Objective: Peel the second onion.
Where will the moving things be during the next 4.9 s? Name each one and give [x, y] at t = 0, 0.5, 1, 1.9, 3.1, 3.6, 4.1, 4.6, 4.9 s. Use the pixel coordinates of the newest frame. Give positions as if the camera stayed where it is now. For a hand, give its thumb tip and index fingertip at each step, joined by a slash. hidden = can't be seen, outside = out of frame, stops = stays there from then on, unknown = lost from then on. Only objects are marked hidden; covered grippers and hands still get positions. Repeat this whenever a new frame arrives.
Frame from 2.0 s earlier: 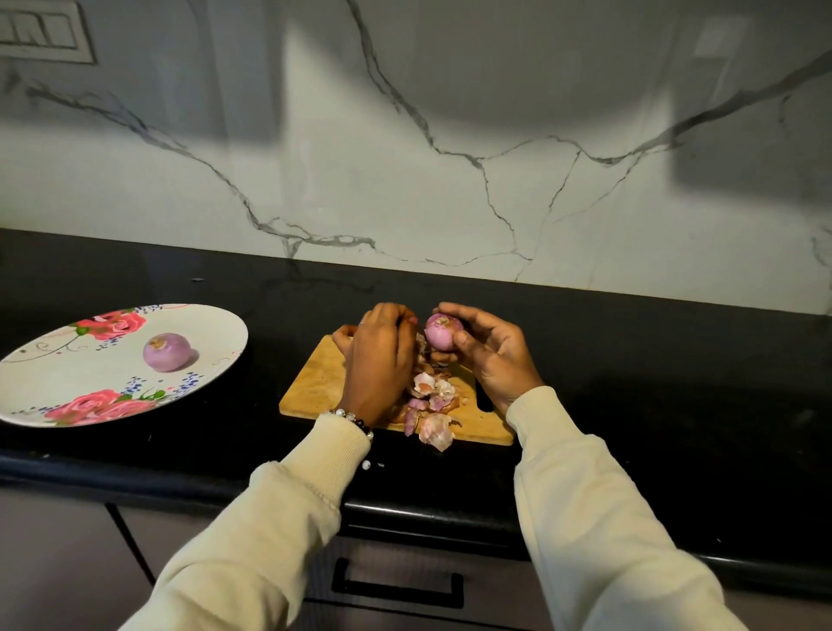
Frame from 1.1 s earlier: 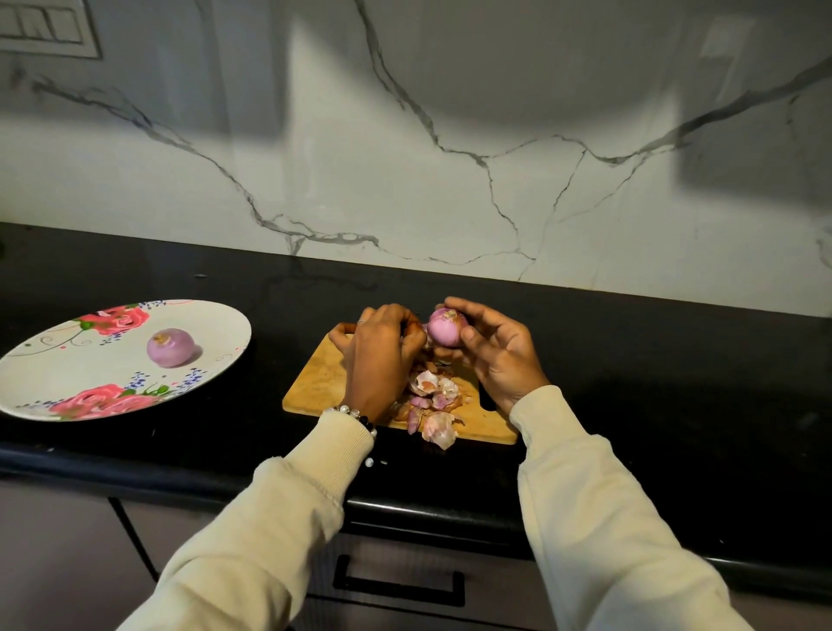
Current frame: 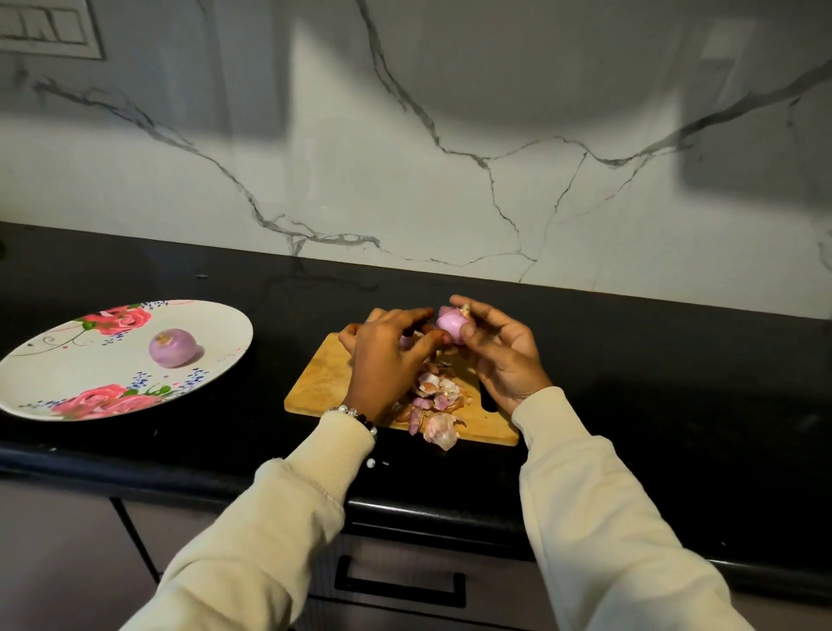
small red onion: [452, 325] [452, 330] [461, 324] [453, 337] [450, 342] [447, 342] [452, 333] [448, 341] [448, 340]
left hand: [444, 324]/[436, 307] [426, 331]/[434, 329] [418, 326]/[430, 326] [429, 324]/[431, 317] [433, 336]/[433, 332] [433, 331]/[420, 329] [410, 320]/[411, 326] [432, 330]/[436, 325] [424, 326]/[426, 329]
right hand: [462, 327]/[451, 301] [456, 333]/[448, 307] [469, 320]/[459, 304] [447, 345]/[445, 313] [443, 353]/[441, 318] [441, 355]/[438, 317] [445, 345]/[448, 308] [442, 354]/[442, 315] [440, 353]/[440, 315]

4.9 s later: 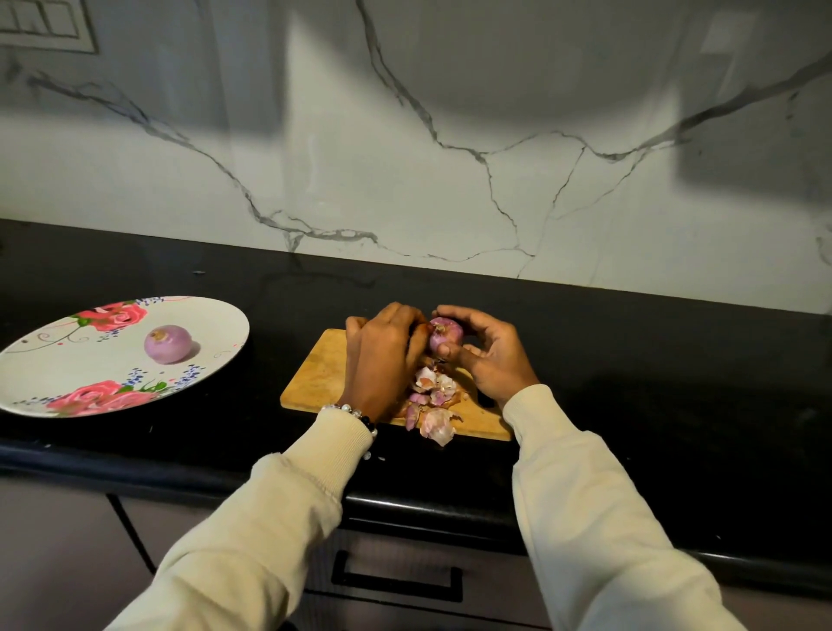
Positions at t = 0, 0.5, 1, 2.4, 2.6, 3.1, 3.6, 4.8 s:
left hand: [421, 321]/[423, 325] [419, 318]/[424, 322] [417, 314]/[420, 316] [441, 321]/[442, 314] [443, 324]/[444, 310] [431, 329]/[431, 326] [420, 330]/[418, 331] [404, 320]/[412, 320]

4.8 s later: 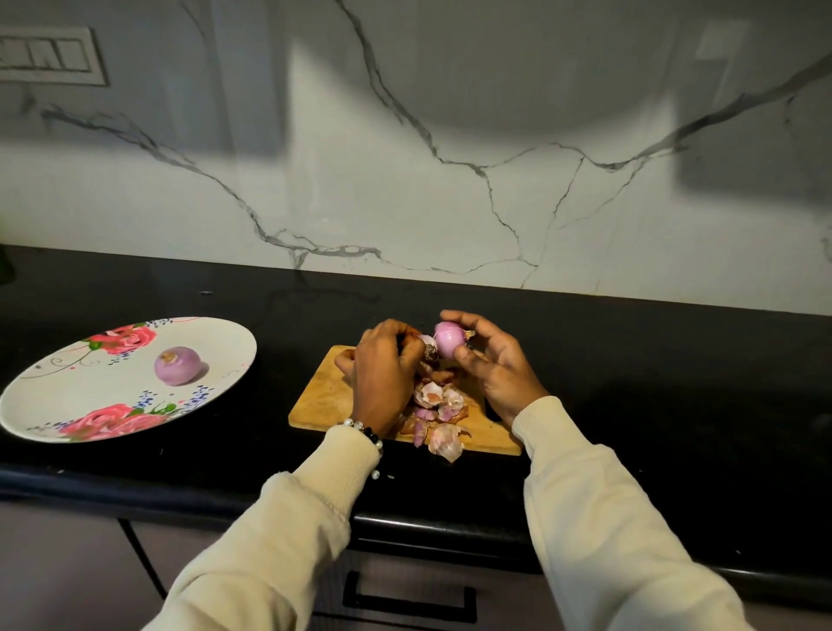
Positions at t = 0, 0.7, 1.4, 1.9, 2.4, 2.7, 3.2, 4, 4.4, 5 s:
small red onion: [450, 340] [448, 344] [454, 348] [451, 355] [447, 357] [445, 352] [453, 346] [455, 351] [467, 339] [460, 348]
left hand: [410, 335]/[417, 335] [412, 336]/[427, 336] [437, 343]/[441, 337] [440, 353]/[430, 357] [428, 351]/[420, 350] [425, 341]/[425, 341] [423, 330]/[422, 321] [423, 335]/[430, 337] [415, 334]/[425, 320] [447, 342]/[448, 336]
right hand: [449, 350]/[442, 319] [449, 354]/[441, 323] [454, 368]/[450, 318] [452, 374]/[444, 325] [447, 374]/[440, 325] [449, 371]/[441, 321] [449, 369]/[446, 318] [445, 378]/[446, 323] [462, 361]/[458, 316] [448, 374]/[453, 335]

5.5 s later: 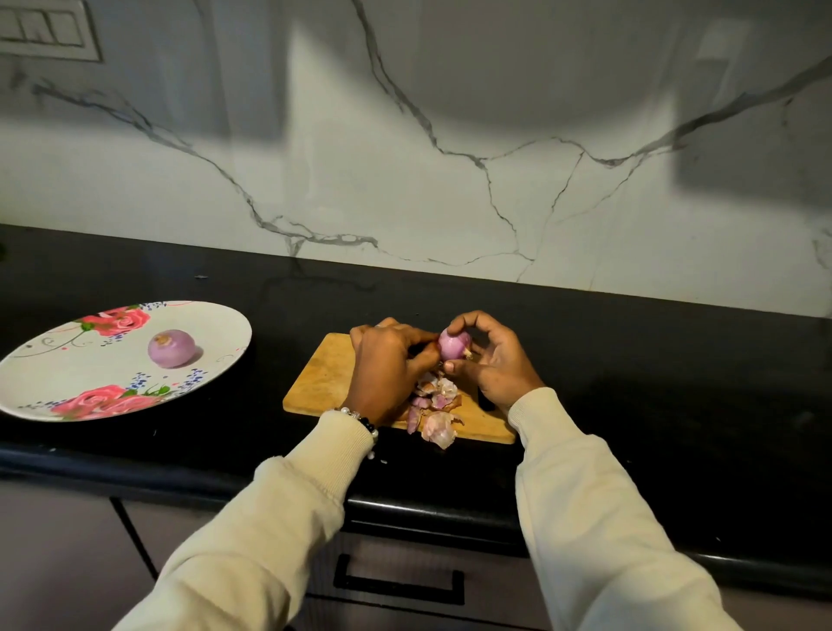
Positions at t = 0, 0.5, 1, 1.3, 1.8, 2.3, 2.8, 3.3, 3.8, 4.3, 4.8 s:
left hand: [443, 342]/[444, 334] [429, 336]/[429, 333] [437, 328]/[440, 324] [432, 329]/[436, 331] [418, 328]/[420, 334] [402, 321]/[405, 322] [432, 329]/[436, 317] [410, 328]/[422, 315] [413, 334]/[424, 314] [437, 345]/[438, 337] [429, 352]/[425, 340]
right hand: [442, 372]/[448, 333] [442, 368]/[445, 327] [445, 367]/[447, 327] [438, 367]/[441, 329] [435, 367]/[438, 326] [442, 355]/[446, 312] [443, 361]/[441, 316] [447, 359]/[443, 311] [454, 362]/[450, 309] [446, 368]/[439, 315] [446, 370]/[441, 311]

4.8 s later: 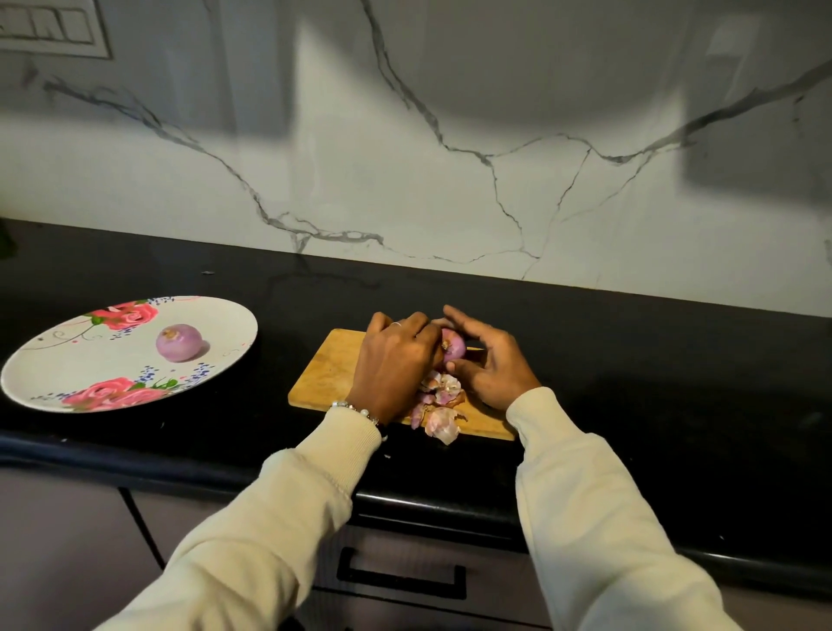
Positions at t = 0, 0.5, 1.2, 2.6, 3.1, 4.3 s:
left hand: [433, 349]/[429, 337] [441, 339]/[441, 333] [438, 339]/[433, 336] [414, 314]/[419, 316] [405, 317]/[419, 316] [442, 337]/[438, 312]
right hand: [450, 367]/[445, 308] [454, 365]/[452, 306] [452, 366]/[448, 307] [456, 360]/[458, 300] [458, 351]/[458, 300] [452, 351]/[455, 308]

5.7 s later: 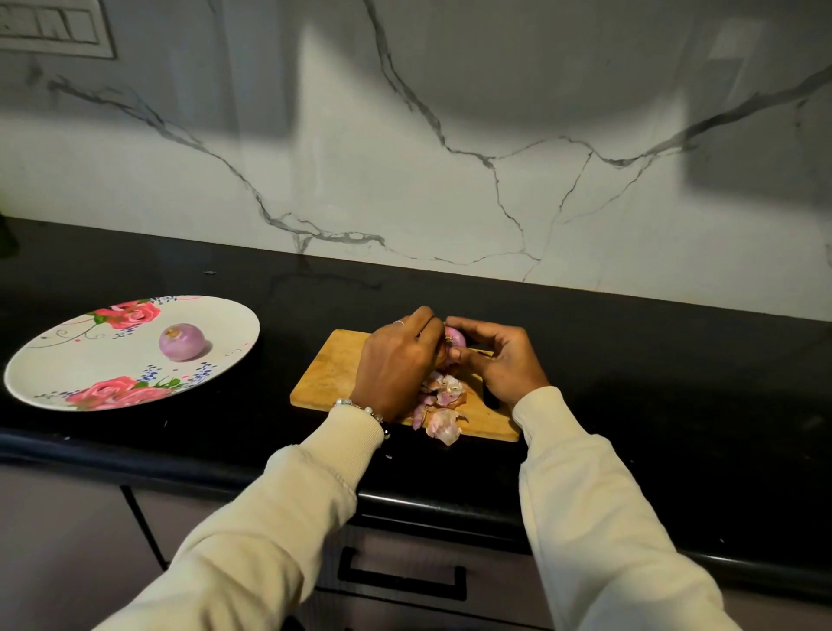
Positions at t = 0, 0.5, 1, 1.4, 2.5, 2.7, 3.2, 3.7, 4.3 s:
small red onion: [451, 342] [453, 335] [452, 337] [455, 330] [475, 318] [469, 322] [459, 326] [462, 327] [459, 338]
left hand: [438, 345]/[432, 335] [436, 329]/[429, 324] [436, 326]/[437, 316] [422, 319]/[424, 311] [434, 326]/[434, 318] [436, 331]/[434, 315] [437, 329]/[436, 330] [421, 315]/[428, 305] [443, 338]/[443, 327]
right hand: [453, 353]/[449, 321] [454, 349]/[453, 314] [451, 349]/[452, 313] [461, 345]/[459, 309] [489, 321]/[479, 304] [481, 323]/[471, 306] [472, 327]/[460, 309] [470, 330]/[463, 303] [451, 359]/[453, 317]

